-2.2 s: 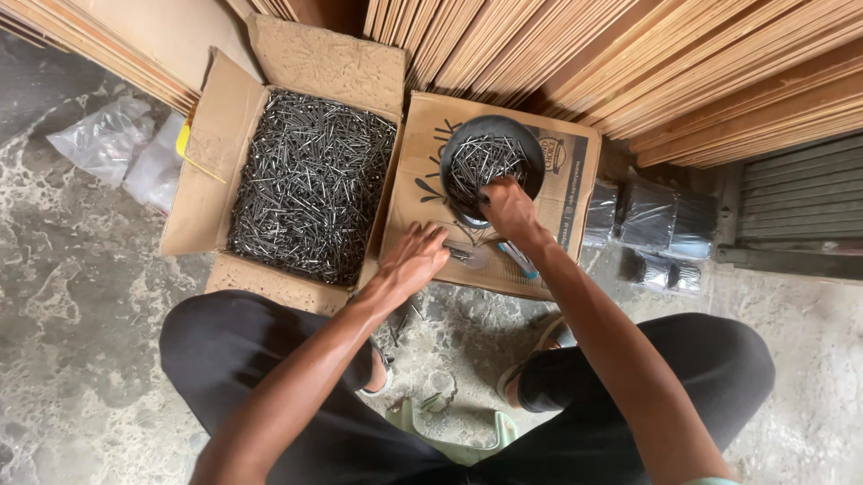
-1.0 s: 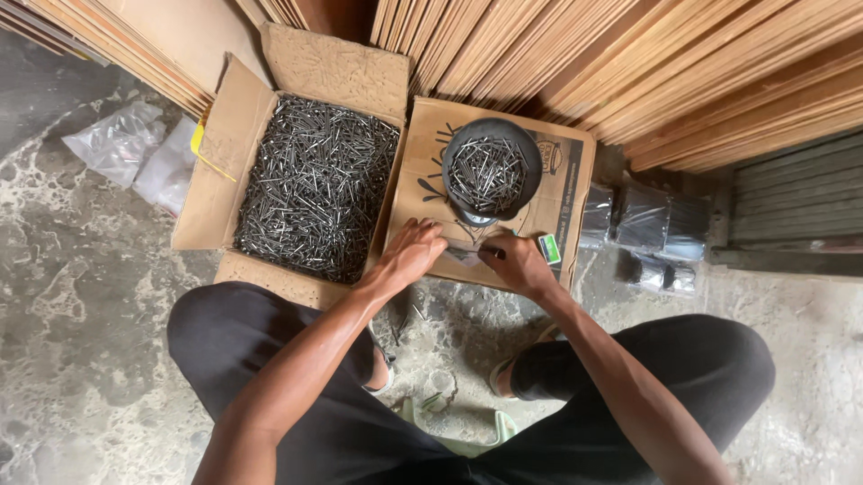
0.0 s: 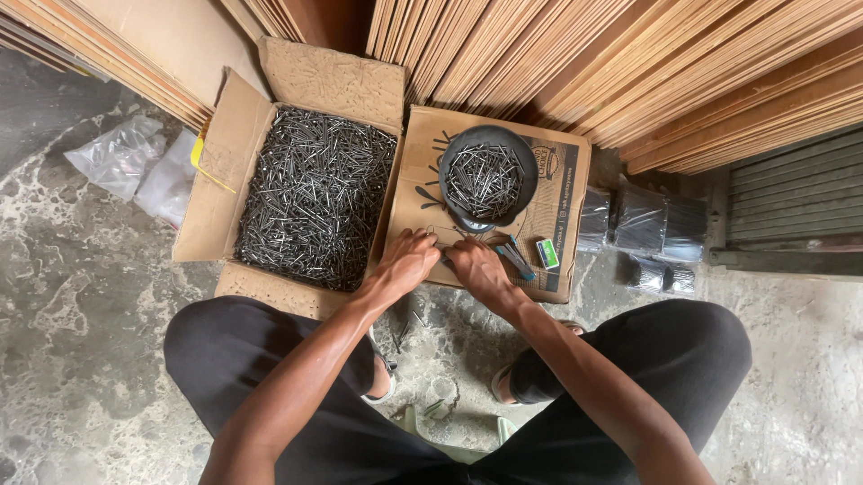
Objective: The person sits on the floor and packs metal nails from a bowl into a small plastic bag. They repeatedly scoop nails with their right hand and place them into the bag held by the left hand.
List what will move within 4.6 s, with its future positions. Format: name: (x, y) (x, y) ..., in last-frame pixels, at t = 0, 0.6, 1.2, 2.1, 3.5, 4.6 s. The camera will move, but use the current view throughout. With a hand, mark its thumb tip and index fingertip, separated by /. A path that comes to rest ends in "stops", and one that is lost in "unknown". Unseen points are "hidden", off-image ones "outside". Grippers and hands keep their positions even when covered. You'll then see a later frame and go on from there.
right hand: (446, 262)/(450, 261) (484, 236)/(490, 242) (495, 212)/(488, 198) (485, 200)/(486, 193) (455, 256)/(449, 250) (509, 202)/(495, 197)

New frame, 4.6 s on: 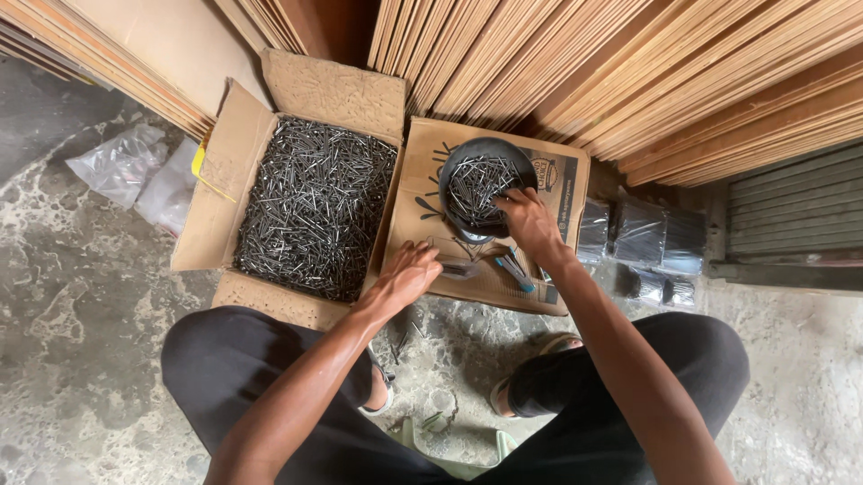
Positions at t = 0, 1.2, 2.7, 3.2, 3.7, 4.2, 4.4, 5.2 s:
left hand: (429, 271)/(421, 280) (422, 270)/(419, 277) (414, 259)/(404, 257) (410, 245)/(406, 249) (417, 258)/(420, 253) (430, 269)/(422, 274) (429, 272)/(423, 277) (425, 265)/(421, 270)
right hand: (508, 214)/(495, 210) (516, 194)/(515, 191) (461, 261)/(457, 255) (470, 257)/(456, 250) (456, 260)/(451, 260) (456, 275)/(446, 269) (459, 264)/(451, 258) (453, 283)/(463, 276)

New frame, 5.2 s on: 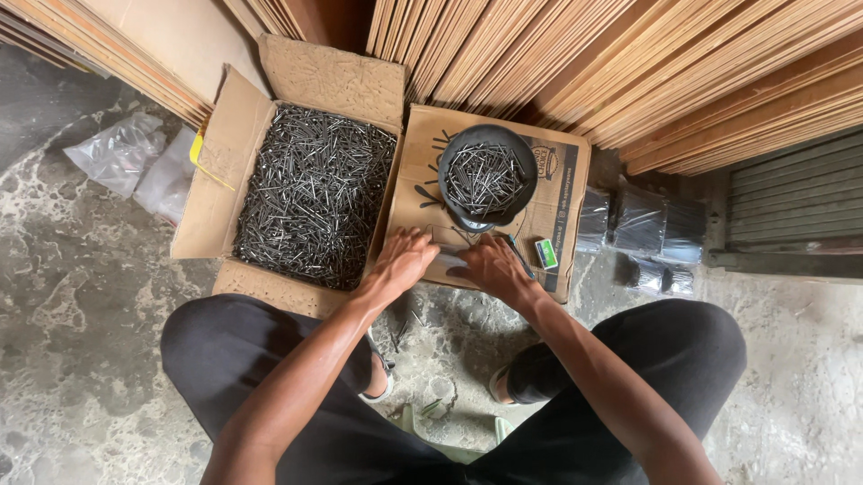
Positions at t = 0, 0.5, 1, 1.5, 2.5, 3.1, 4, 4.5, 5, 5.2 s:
small bunch of metal nails: hidden hidden hidden hidden hidden hidden hidden (492, 193) (487, 238) (479, 255)
right hand: (453, 273)/(462, 266) (471, 263)/(469, 260) (455, 188)/(472, 177) (473, 190)/(475, 188) (458, 264)/(458, 259) (464, 264)/(472, 271) (471, 200)/(481, 192) (491, 201)/(492, 196) (484, 248)/(482, 248) (480, 266)/(481, 265)

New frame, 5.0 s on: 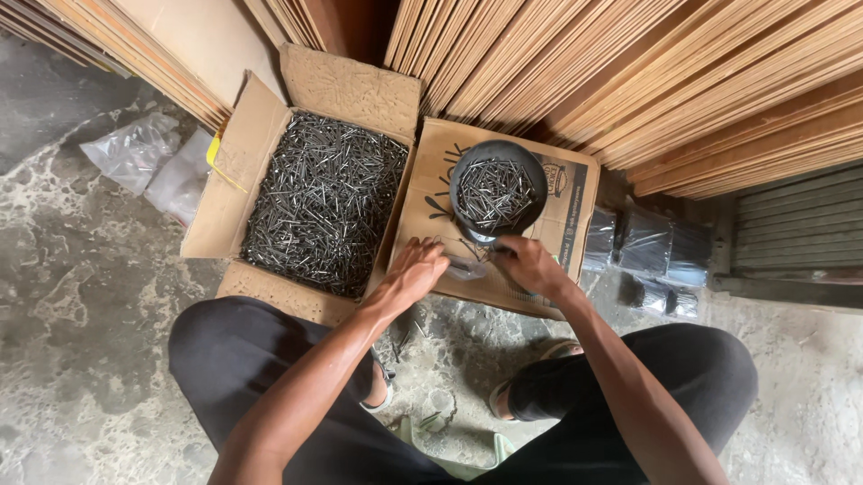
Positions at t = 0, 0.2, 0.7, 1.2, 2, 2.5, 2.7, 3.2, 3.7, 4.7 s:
small bunch of metal nails: (496, 248) (487, 265) (456, 266) hidden hidden hidden hidden hidden hidden hidden
left hand: (438, 265)/(431, 275) (438, 265)/(430, 276) (437, 271)/(428, 279) (435, 264)/(427, 272) (437, 272)/(432, 279) (439, 272)/(434, 274) (438, 272)/(435, 273) (441, 262)/(447, 253) (442, 262)/(441, 265) (441, 269)/(447, 262)
right hand: (493, 258)/(490, 258) (488, 275)/(489, 275) (462, 277)/(466, 277) (463, 275)/(464, 276) (492, 222)/(488, 204) (486, 214)/(485, 213) (486, 213)/(486, 211) (493, 204)/(496, 196) (506, 191)/(506, 184) (467, 273)/(462, 271)

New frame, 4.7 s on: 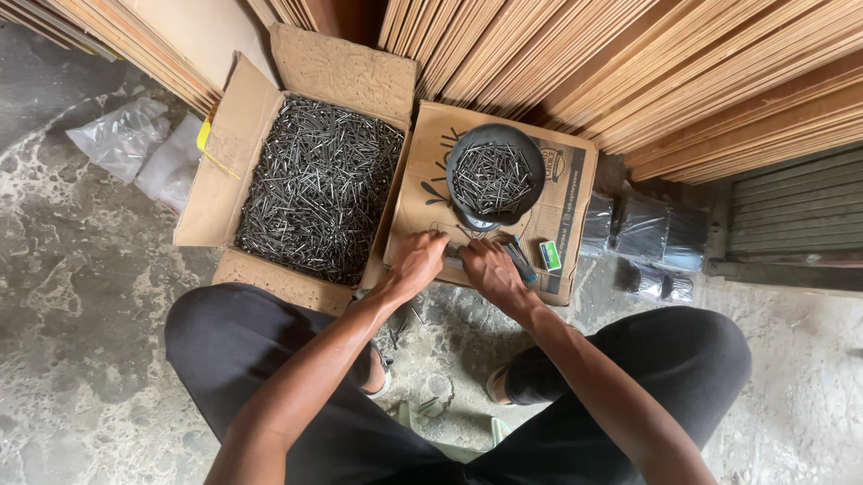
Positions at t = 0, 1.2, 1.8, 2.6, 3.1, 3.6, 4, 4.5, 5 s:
right hand: (465, 260)/(460, 258) (472, 261)/(470, 269) (482, 209)/(480, 194) (479, 194)/(477, 189) (493, 195)/(495, 189) (494, 195)/(495, 189) (470, 260)/(467, 256) (473, 268)/(479, 272) (487, 212)/(487, 201)

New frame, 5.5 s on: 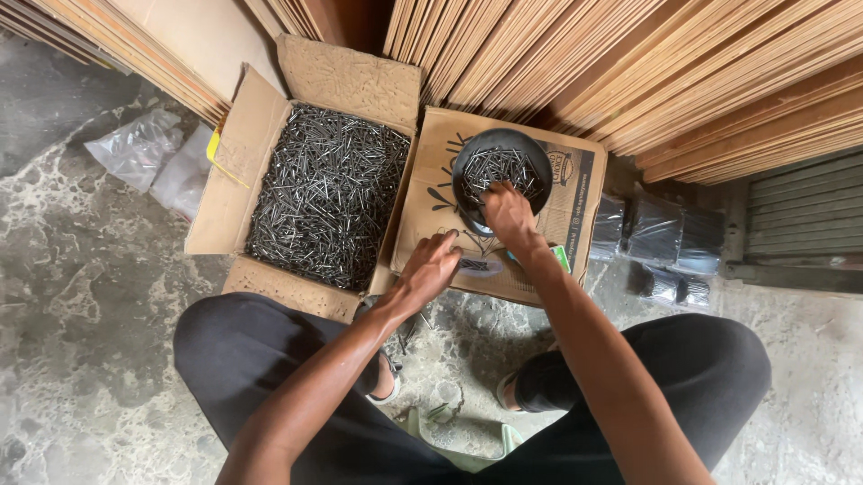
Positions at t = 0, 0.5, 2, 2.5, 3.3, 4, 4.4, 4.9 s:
left hand: (443, 269)/(445, 266) (446, 266)/(449, 264) (449, 266)/(453, 257) (447, 266)/(452, 257) (459, 286)/(462, 274) (445, 277)/(443, 281) stops
right hand: (483, 209)/(482, 204) (492, 200)/(493, 198) (478, 268)/(483, 273) (473, 269)/(474, 270) (486, 291)/(483, 280) (492, 285)/(495, 289) (490, 283)/(494, 294) (486, 281)/(484, 283)

